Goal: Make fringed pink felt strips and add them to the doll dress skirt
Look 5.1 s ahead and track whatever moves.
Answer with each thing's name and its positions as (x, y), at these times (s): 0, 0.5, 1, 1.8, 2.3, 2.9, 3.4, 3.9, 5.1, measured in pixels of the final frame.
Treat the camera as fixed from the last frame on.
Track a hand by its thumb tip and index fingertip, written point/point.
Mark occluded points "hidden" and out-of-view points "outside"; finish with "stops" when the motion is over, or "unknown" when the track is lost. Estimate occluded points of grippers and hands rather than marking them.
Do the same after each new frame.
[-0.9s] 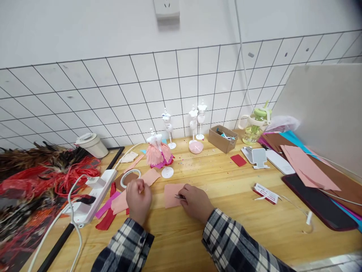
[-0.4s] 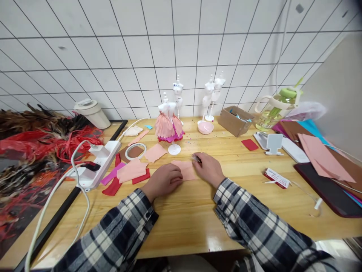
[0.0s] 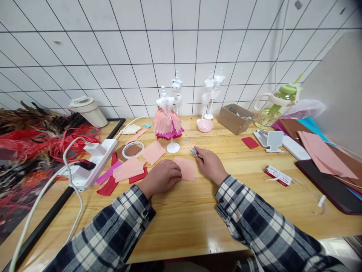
small metal thread snips: (196, 153) (191, 170) (189, 167) (187, 169) (185, 167) (188, 162) (193, 159) (186, 175) (188, 171)
pink felt square: (153, 153) (153, 153) (153, 153) (153, 153) (153, 153) (154, 148) (153, 151) (153, 148) (153, 144)
left hand: (180, 178)/(182, 179) (177, 174)/(179, 175) (180, 174)/(180, 168) (174, 169)/(175, 166) (181, 168)/(180, 170) (160, 155)/(162, 155) (168, 161)/(168, 163) (162, 160)/(163, 151) (163, 169)/(169, 172)
right hand: (198, 158)/(194, 148) (185, 177)/(184, 172) (189, 170)/(185, 169) (185, 172)/(186, 164) (185, 173)/(181, 161) (190, 165)/(187, 150) (191, 165)/(188, 153) (184, 185)/(183, 176) (187, 175)/(187, 173)

